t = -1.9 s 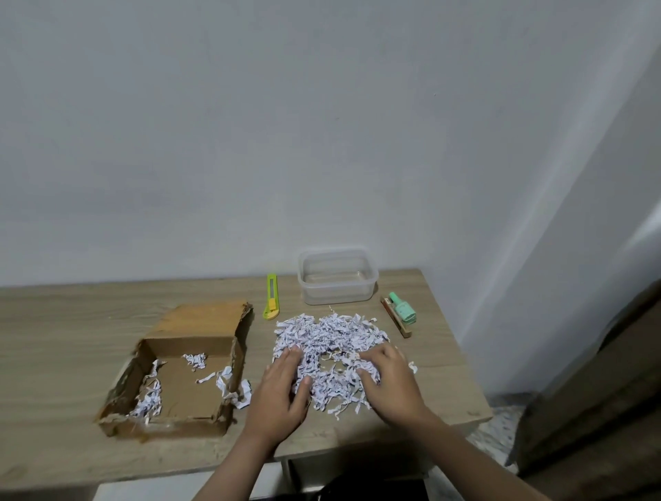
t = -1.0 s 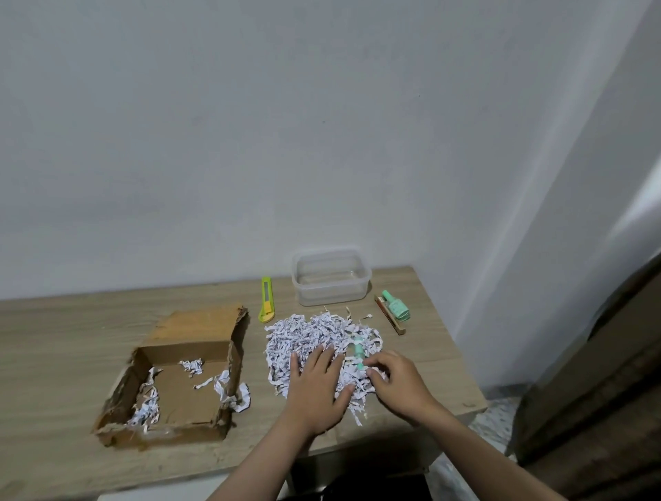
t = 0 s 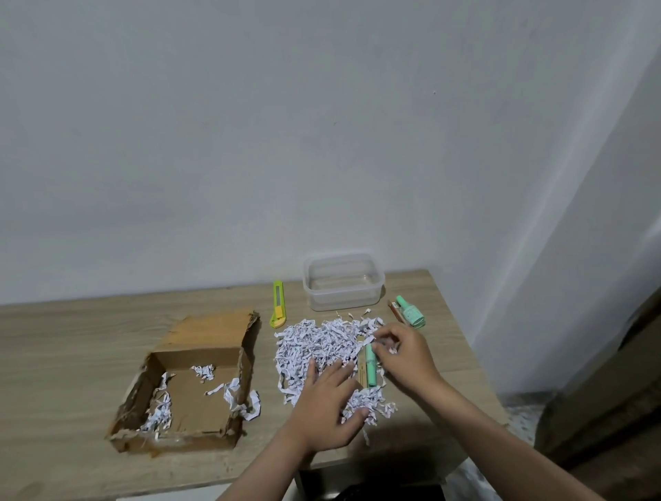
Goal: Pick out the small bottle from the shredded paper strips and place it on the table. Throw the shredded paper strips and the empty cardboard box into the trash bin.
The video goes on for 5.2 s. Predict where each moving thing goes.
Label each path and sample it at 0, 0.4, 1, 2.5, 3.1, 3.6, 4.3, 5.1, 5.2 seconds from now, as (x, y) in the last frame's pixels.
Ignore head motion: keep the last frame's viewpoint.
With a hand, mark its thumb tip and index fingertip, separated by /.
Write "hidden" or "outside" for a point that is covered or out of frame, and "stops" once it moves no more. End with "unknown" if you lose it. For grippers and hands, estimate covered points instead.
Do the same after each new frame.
pile of shredded white paper: (326, 353) (328, 354) (340, 371) (340, 371) (335, 372) (330, 352) (342, 292) (338, 257) (341, 258)
slim mint bottle with gold carton: (369, 366) (367, 358) (398, 348) (433, 325) stops
long crumpled white paper strip: (247, 404) (247, 404) (247, 404) (247, 404) (247, 404) (271, 387) (279, 362) (306, 370) (302, 381)
left hand: (367, 407)/(361, 384) (359, 404)/(353, 391) (338, 390)/(308, 346) (331, 395)/(299, 360) (337, 400)/(296, 363) (334, 368)/(320, 347) (339, 316)/(337, 294) (337, 290)/(338, 256) (342, 290)/(341, 255)
right hand: (375, 345)/(373, 339) (370, 373)/(376, 359) (414, 330)/(408, 322) (434, 351)/(437, 337) (348, 354)/(367, 314) (339, 365)/(342, 344) (359, 300)/(356, 290) (359, 263)/(357, 255) (363, 262)/(360, 256)

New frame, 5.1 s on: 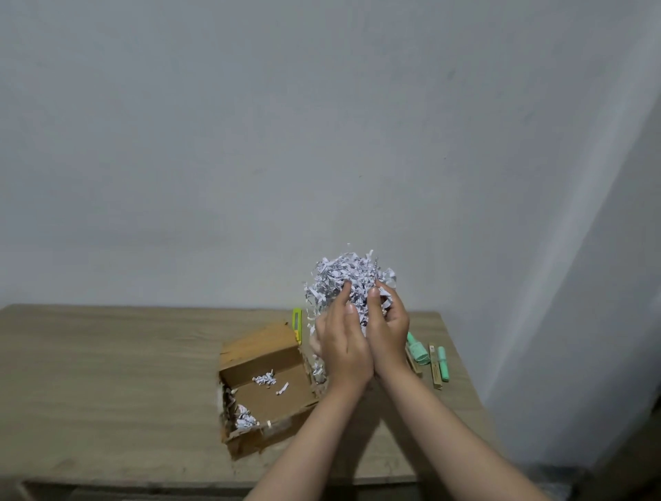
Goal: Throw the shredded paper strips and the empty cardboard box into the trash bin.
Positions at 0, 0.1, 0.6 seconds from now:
pile of shredded white paper: (353, 283) (356, 284) (375, 252)
left hand: (350, 307)/(353, 281) (354, 307)/(355, 280) (376, 274)/(375, 251)
right hand: (371, 290)/(370, 285) (374, 289)/(372, 285) (395, 260)/(389, 256)

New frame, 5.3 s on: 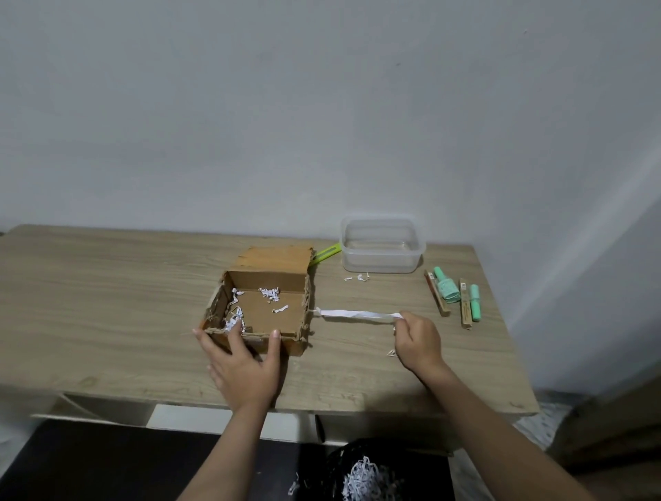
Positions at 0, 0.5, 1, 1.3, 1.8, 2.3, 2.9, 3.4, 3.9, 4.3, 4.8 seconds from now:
brown cardboard box: (260, 307) (261, 305) (261, 305) (260, 305) (259, 305) (257, 311) (253, 312) (258, 307) (254, 308) stops
long crumpled white paper strip: (358, 314) (390, 301) (369, 314) (357, 321) (395, 382) hidden hidden hidden hidden hidden hidden
left hand: (278, 334)/(245, 325) (276, 335)/(245, 325) (277, 333)/(246, 325) (277, 334)/(246, 326) (276, 335)/(238, 316) (252, 360)/(211, 320) (233, 351)/(207, 315) (232, 342)/(208, 314) (230, 341)/(207, 313) (231, 351)/(206, 313) (222, 344)/(200, 313)
right hand: (401, 317)/(395, 331) (376, 305)/(392, 283) (338, 296)/(343, 290) (342, 314)/(358, 323) (374, 362)/(395, 391) (357, 446)/(373, 441) (364, 387)/(365, 385) (362, 340)/(356, 340) (397, 464)/(390, 461) (377, 479)/(375, 467) (316, 308)/(322, 298)

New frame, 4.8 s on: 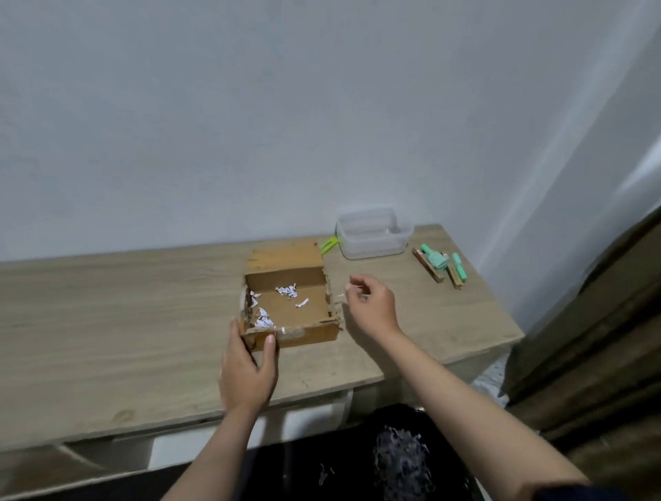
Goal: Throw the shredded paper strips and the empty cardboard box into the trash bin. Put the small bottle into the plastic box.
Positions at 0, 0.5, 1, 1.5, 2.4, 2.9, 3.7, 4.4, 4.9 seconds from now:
brown cardboard box: (290, 303) (288, 295) (290, 293) (287, 301) (505, 398) (494, 475) (477, 494) hidden hidden
slim mint bottle with gold carton: (458, 268) (458, 268) (458, 268) (458, 268) (458, 268) (458, 268) (458, 268) (458, 268) (434, 245)
left hand: (270, 338)/(234, 317) (261, 331)/(237, 313) (263, 332)/(239, 312) (255, 320)/(244, 308) (473, 418)/(443, 385) (455, 495)/(433, 469) (455, 386)/(442, 366) (402, 299)/(374, 279) (399, 299)/(374, 277)
right hand: (349, 288)/(348, 280) (310, 244)/(313, 246) (351, 242)/(321, 247) (311, 309)/(321, 281) (525, 405)/(536, 369) (506, 471)/(509, 431) (498, 363)/(498, 345) (434, 268)/(450, 251) (425, 259)/(429, 239)

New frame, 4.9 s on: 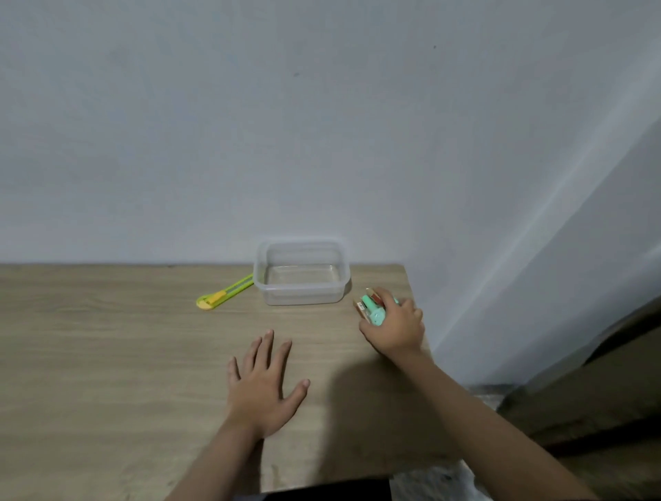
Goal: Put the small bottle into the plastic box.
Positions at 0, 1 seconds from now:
slim mint bottle with gold carton: (384, 299) (293, 250)
wide mint bottle with gold carton: (373, 313) (295, 267)
right hand: (363, 320)/(376, 291) (292, 281)/(282, 243)

